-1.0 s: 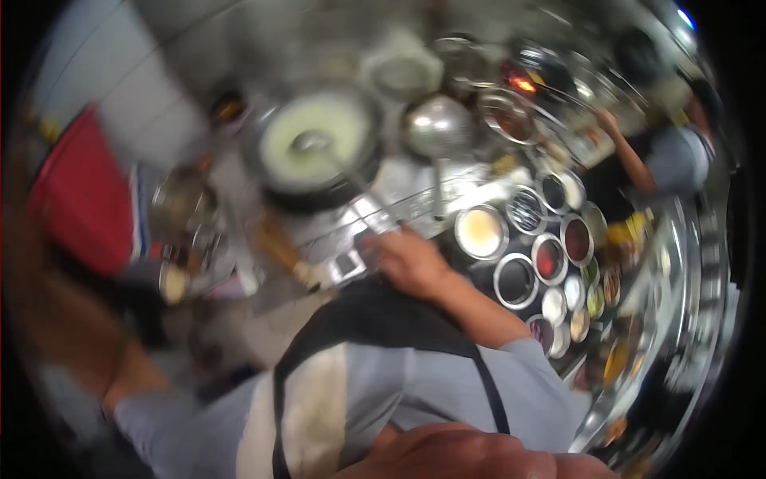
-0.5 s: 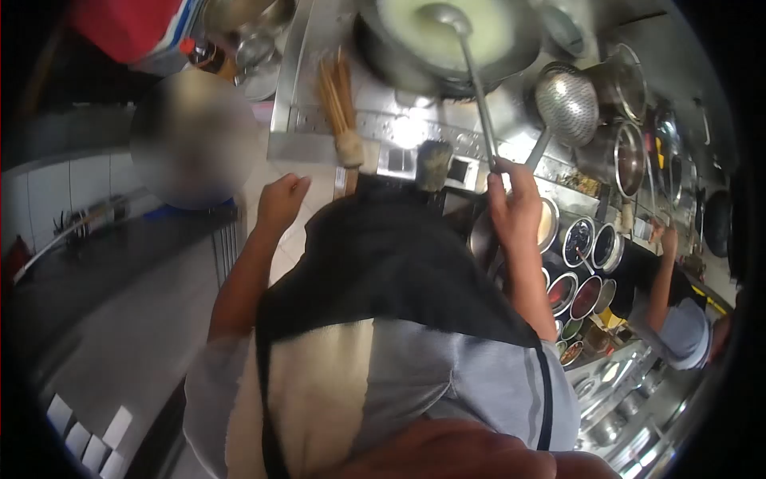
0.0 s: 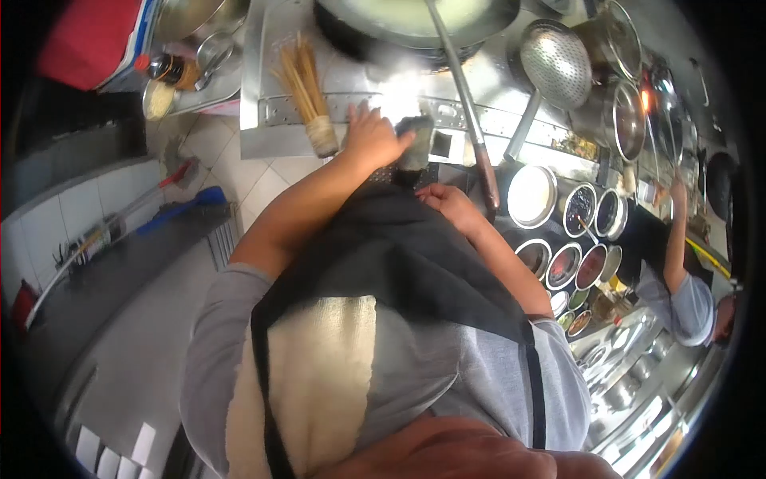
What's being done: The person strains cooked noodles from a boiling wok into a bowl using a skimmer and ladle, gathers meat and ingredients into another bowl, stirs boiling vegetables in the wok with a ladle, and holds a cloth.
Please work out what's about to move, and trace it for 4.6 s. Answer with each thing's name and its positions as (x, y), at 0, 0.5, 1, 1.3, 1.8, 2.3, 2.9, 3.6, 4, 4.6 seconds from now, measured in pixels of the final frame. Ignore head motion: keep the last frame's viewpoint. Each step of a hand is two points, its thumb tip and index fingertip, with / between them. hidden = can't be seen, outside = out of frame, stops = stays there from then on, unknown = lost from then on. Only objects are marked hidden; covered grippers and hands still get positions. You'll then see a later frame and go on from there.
dark grey cloth: (415, 144) (416, 146) (389, 126) (381, 121) (367, 134) (362, 124) (359, 113) (290, 130) (237, 125) (330, 97)
left hand: (407, 133)/(386, 120) (408, 146)/(403, 130) (359, 126)/(364, 99) (362, 134)/(376, 110) (348, 177)/(354, 132) (337, 130)/(365, 119) (289, 122)/(298, 91) (262, 128)/(278, 79) (130, 133)/(150, 88) (306, 104)/(323, 92)
right hand: (424, 200)/(420, 197) (445, 193)/(449, 162) (408, 147)/(427, 131) (383, 149)/(392, 121) (391, 144)/(389, 125) (399, 129)/(418, 101) (467, 106)/(445, 87) (329, 168)/(297, 87) (365, 154)/(355, 139) (331, 138)/(323, 104)

